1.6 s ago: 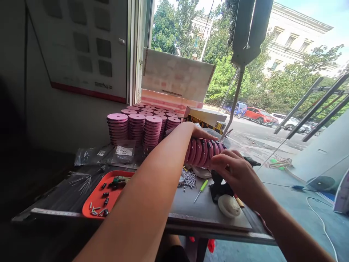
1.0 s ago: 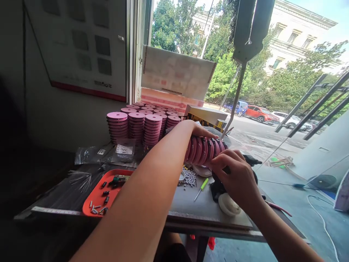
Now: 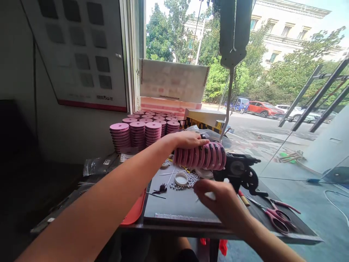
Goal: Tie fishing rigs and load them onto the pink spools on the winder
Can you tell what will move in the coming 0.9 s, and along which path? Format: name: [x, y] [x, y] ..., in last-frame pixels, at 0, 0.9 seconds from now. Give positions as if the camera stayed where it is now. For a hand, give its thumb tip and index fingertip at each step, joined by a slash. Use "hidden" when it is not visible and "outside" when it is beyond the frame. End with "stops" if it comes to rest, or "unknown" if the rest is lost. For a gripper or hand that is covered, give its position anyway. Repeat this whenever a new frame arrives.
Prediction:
right hand: [197, 186]/[194, 189] [202, 159]/[198, 160]

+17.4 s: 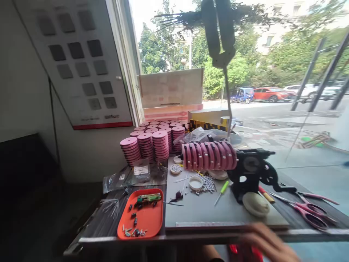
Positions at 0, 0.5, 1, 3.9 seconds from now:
row of pink spools: [209, 156] [199, 159] [198, 159] [196, 154]
black winder crank handle: [288, 189] [275, 186] [278, 187] [291, 189]

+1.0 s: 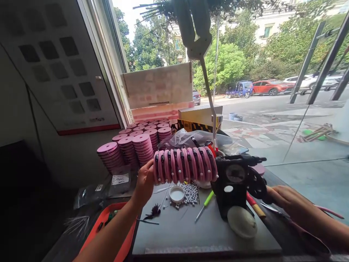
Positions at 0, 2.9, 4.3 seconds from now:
row of pink spools: [185, 165] [174, 164] [179, 168]
round black locking knob: hidden [167, 220] [167, 231]
black winder crank handle: [272, 196] [286, 204] [286, 204]
left hand: [156, 162]/[160, 172] [162, 219]/[164, 215] [154, 196]/[143, 165]
right hand: [264, 186]/[270, 202] [292, 189]/[290, 193] [220, 189]/[213, 158]

